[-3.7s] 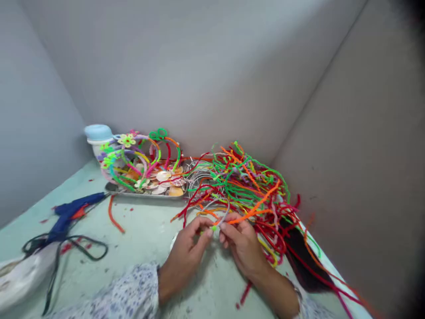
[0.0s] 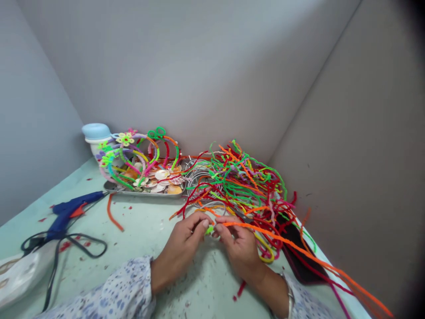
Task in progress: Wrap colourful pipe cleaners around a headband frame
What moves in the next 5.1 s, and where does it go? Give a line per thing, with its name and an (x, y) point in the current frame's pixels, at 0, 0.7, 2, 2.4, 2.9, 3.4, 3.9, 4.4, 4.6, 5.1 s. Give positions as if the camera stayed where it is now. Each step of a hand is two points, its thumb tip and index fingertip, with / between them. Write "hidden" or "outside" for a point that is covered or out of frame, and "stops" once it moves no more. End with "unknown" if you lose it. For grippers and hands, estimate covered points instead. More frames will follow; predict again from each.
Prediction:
long orange pipe cleaner: (289, 243) (282, 244) (284, 246) (280, 245) (283, 250) (266, 257) (266, 258) (261, 262) (260, 265) (257, 261)
thin grey headband frame with green wrap: (212, 219) (213, 216) (212, 217) (212, 218) (215, 218) (215, 218) (216, 219) (219, 221) (218, 225) (218, 230)
left hand: (209, 221)/(215, 230) (213, 222)/(213, 219) (213, 218)/(213, 226) (213, 218)/(212, 229) (213, 221)/(210, 231) (212, 222)/(212, 230) (210, 224)/(211, 230) (210, 226)/(212, 233) (211, 229)/(213, 237) (214, 233)/(217, 241)
right hand: (218, 226)/(214, 222) (217, 226)/(218, 224) (217, 229)/(216, 227) (218, 229)/(217, 227) (217, 234)/(215, 232) (218, 233)/(217, 231) (218, 235)/(216, 234) (221, 235)/(215, 233) (221, 233)/(215, 231) (221, 226)/(216, 225)

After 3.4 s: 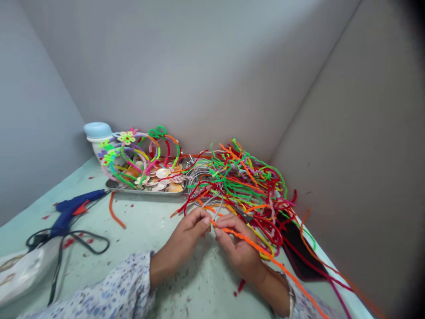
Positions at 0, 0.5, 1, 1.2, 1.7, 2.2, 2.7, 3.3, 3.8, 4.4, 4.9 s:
long orange pipe cleaner: (266, 253) (265, 255) (261, 259) (260, 261) (257, 258) (270, 252) (294, 244) (275, 190) (256, 183) (236, 184) (225, 183)
thin grey headband frame with green wrap: (216, 215) (217, 217) (220, 219) (218, 222) (218, 227) (219, 229) stops
left hand: (213, 219)/(212, 227) (211, 222)/(212, 227) (210, 224)/(212, 230) (212, 226)/(213, 234) (215, 230)/(218, 238) (214, 232)/(217, 236) (212, 235)/(214, 239) (211, 236)/(213, 242) (211, 237)/(213, 242) (211, 237)/(214, 240) (213, 238)/(219, 240)
right hand: (219, 230)/(217, 229) (218, 233)/(217, 231) (221, 232)/(216, 230) (222, 230)/(216, 228) (221, 224)/(216, 222) (218, 222)/(215, 222) (215, 221)/(213, 224) stops

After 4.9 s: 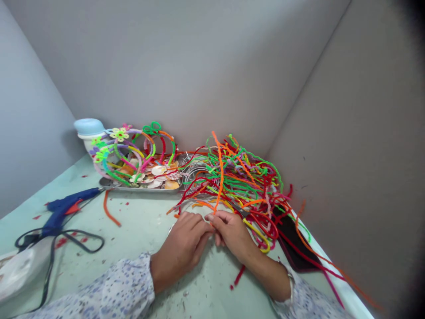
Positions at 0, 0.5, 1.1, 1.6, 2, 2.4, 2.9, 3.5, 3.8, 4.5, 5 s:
long orange pipe cleaner: (221, 179) (228, 180) (223, 181) (224, 181) (223, 181) (223, 181) (218, 183) (219, 181) (214, 185) (205, 211) (235, 194)
thin grey headband frame with green wrap: (212, 227) (213, 226) (213, 225) (214, 225) (212, 223) (212, 223) (210, 214) (215, 212) (226, 214) (210, 192) (216, 198)
left hand: (209, 233)/(215, 235) (208, 233)/(215, 233) (206, 230)/(211, 232) (206, 229)/(211, 233) (205, 227)/(208, 230) (209, 230)/(211, 230) (200, 217)/(201, 221) (199, 222)/(202, 224) (201, 230)/(209, 230) (190, 215)/(194, 215) (192, 222)/(198, 220)
right hand: (209, 216)/(214, 232) (212, 212)/(208, 224) (218, 210)/(216, 201) (219, 213)/(216, 202) (217, 218)/(215, 205) (216, 218)/(216, 206) (213, 222)/(212, 213) (205, 230)/(207, 209) (205, 240)/(199, 225) (220, 217)/(215, 212) (233, 217)/(231, 206)

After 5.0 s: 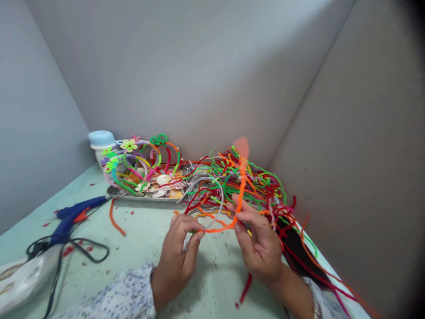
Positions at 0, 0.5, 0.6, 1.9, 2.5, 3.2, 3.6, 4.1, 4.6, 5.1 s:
long orange pipe cleaner: (239, 206) (239, 217) (238, 220) (261, 251) (263, 254) (263, 260) (264, 270) (264, 261) (264, 250) (271, 252)
thin grey headband frame with green wrap: (220, 209) (218, 211) (219, 216) (217, 230) (217, 231) (217, 231) (215, 233) (215, 235) (216, 239) (215, 240)
left hand: (196, 232)/(203, 231) (202, 226)/(204, 227) (204, 228)/(207, 230) (207, 234)/(210, 239) (208, 234)/(210, 238) (210, 234)/(211, 238) (210, 234)/(212, 242) (211, 239)/(213, 247) (212, 240)/(214, 252) (212, 244)/(215, 254)
right hand: (237, 229)/(236, 217) (219, 234)/(215, 225) (217, 237)/(215, 225) (215, 244)/(212, 243) (214, 245)/(212, 245) (216, 245)/(212, 245) (221, 246)/(213, 242) (221, 239)/(215, 238) (218, 233)/(216, 238) (215, 230)/(215, 237)

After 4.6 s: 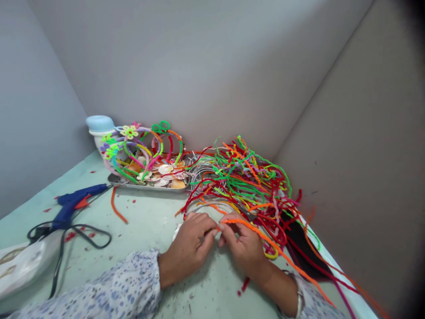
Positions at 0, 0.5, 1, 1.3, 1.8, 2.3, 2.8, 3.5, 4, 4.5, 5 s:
long orange pipe cleaner: (271, 242) (278, 245) (286, 251) (296, 251) (291, 250) (301, 242) (260, 204) (243, 194) (243, 195) (240, 195) (239, 195)
left hand: (216, 231)/(217, 243) (216, 234)/(218, 244) (216, 234)/(215, 245) (216, 230)/(218, 240) (214, 225)/(215, 232) stops
right hand: (222, 224)/(220, 229) (219, 221)/(218, 228) (216, 222)/(217, 232) (217, 221)/(217, 225) (221, 227)/(217, 224) (220, 226)/(215, 222) (221, 225)/(215, 221) (222, 226)/(217, 228) (221, 225)/(219, 230) stops

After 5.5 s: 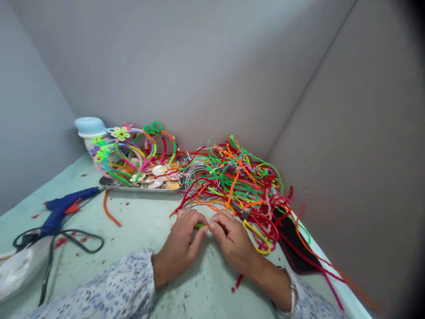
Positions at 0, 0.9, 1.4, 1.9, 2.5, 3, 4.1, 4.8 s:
long orange pipe cleaner: (231, 192) (231, 193) (230, 196) (230, 197) (230, 197) (229, 192) (224, 204) (220, 268)
thin grey headband frame with green wrap: (209, 225) (209, 226) (208, 226) (208, 226) (206, 223) (209, 219) (207, 209) (206, 200)
left hand: (205, 226)/(208, 230) (206, 227)/(208, 231) (206, 228)/(208, 230) (205, 230)/(211, 222) (205, 227)/(209, 220) (202, 223)/(206, 222) (193, 214)/(197, 213) (190, 203)/(193, 206)
right hand: (213, 223)/(211, 232) (212, 222)/(214, 234) (212, 223)/(212, 235) (212, 224)/(211, 235) (210, 220)/(208, 230) (217, 220)/(211, 217) (211, 236)/(212, 227) (214, 270)/(206, 269)

